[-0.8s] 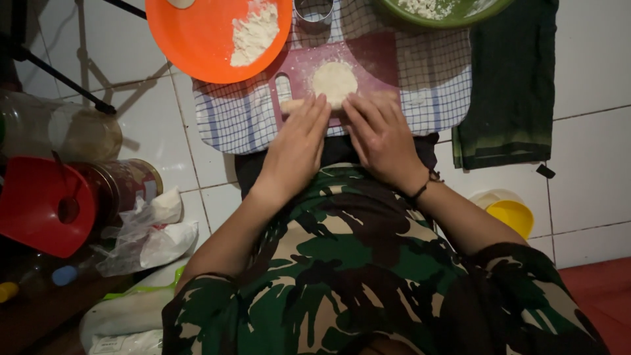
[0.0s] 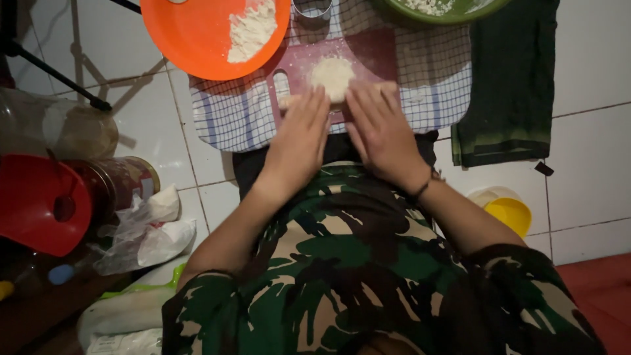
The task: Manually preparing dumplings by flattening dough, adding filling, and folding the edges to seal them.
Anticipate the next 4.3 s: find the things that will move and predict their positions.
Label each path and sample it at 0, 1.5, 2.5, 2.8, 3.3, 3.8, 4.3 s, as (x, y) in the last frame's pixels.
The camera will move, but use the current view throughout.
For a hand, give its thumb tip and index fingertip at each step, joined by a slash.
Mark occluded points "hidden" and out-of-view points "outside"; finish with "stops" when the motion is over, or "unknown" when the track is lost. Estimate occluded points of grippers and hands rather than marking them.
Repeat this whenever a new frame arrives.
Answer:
wooden rolling pin: (337, 96) (339, 92) (333, 81) (337, 70) (339, 83) (337, 83) (338, 68)
left hand: (331, 125)/(326, 94) (337, 109)/(331, 78) (333, 103)/(323, 67) (333, 74)/(324, 40) (334, 110)/(330, 78) (334, 104)/(329, 76) (335, 76)/(325, 46)
right hand: (345, 126)/(348, 88) (342, 108)/(345, 72) (340, 110)/(343, 72) (340, 80)/(342, 46) (341, 120)/(345, 82) (341, 113)/(342, 76) (340, 82)/(347, 45)

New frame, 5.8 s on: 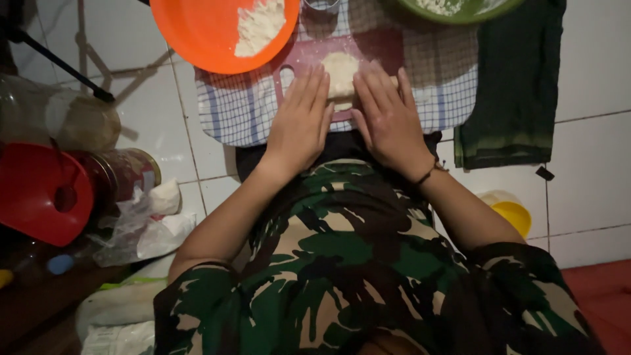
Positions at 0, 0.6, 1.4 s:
left hand: (334, 107)/(329, 75) (334, 118)/(323, 84) (313, 92)/(312, 73)
right hand: (351, 112)/(355, 77) (351, 120)/(355, 86) (363, 95)/(357, 69)

